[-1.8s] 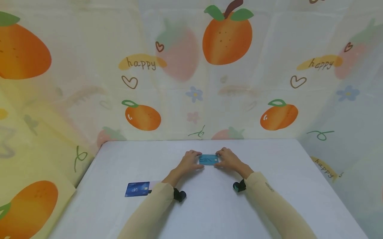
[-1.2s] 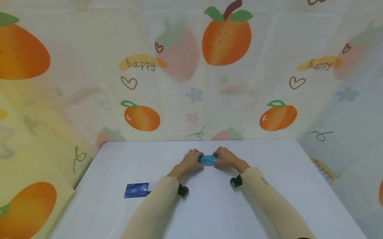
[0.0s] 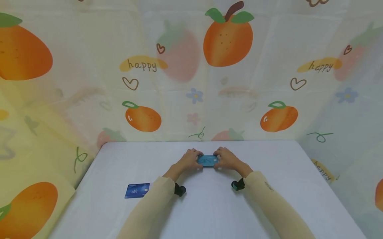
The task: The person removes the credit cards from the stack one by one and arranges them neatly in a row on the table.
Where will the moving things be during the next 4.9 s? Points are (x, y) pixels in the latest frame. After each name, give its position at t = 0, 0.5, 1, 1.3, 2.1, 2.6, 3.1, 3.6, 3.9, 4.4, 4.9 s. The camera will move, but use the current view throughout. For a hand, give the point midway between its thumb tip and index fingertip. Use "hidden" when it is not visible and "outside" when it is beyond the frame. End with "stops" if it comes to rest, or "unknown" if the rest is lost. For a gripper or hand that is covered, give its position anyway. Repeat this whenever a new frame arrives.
teal credit card: (208, 161) (207, 160) (207, 161) (207, 163) (202, 167) (198, 172) (191, 175) (186, 182) (185, 184) (182, 186) (181, 186)
left hand: (200, 160) (199, 160) (198, 161) (198, 163) (193, 167) (189, 172) (182, 177) (177, 183) (175, 185) stops
right hand: (210, 161) (209, 160) (209, 161) (208, 163) (204, 167) (200, 171) (193, 176) (188, 182) (186, 183) (185, 185) (184, 186)

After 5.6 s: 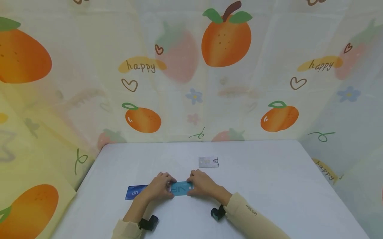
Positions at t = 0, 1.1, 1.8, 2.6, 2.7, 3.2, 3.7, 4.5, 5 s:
left hand: (172, 188) (177, 177) (183, 172) (190, 168) (189, 167) (190, 166) (193, 165) (199, 162) (200, 162)
right hand: (183, 187) (191, 178) (199, 173) (204, 168) (205, 167) (209, 165) (211, 164) stops

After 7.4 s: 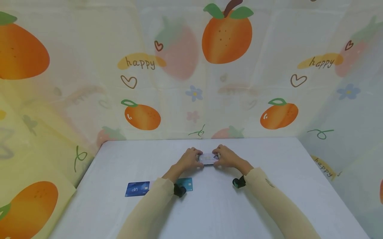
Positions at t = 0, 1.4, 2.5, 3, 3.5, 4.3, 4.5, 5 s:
pale lilac credit card with dark emblem: (208, 158) (208, 164) (206, 171) (205, 175) (204, 179) (203, 183) stops
left hand: (200, 159) (198, 165) (197, 172) (196, 175) (195, 180) (194, 183) stops
right hand: (210, 159) (209, 164) (207, 171) (206, 175) (206, 179) (204, 182) stops

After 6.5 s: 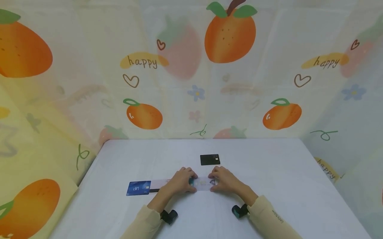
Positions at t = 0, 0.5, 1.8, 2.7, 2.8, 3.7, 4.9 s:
left hand: (194, 184) (194, 183) (201, 160) (201, 160) (201, 160) (201, 157) (203, 161)
right hand: (205, 184) (206, 183) (213, 160) (212, 159) (212, 159) (212, 157) (215, 160)

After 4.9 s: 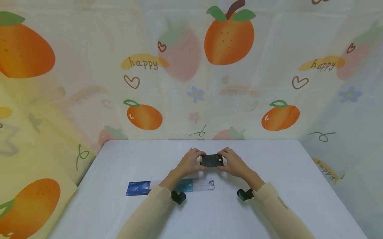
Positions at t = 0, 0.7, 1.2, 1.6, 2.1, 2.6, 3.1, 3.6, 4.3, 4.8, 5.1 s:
black credit card: (212, 161) (214, 164) (217, 166) (220, 172) (224, 178) (225, 181) stops
left hand: (203, 161) (204, 164) (207, 167) (210, 173) (214, 180) (216, 182) (215, 183) (215, 183) (214, 184) (211, 176) (203, 167)
right hand: (214, 160) (215, 164) (218, 167) (221, 172) (224, 179) (226, 182) (226, 183) (226, 184) (226, 184) (225, 175) (221, 168)

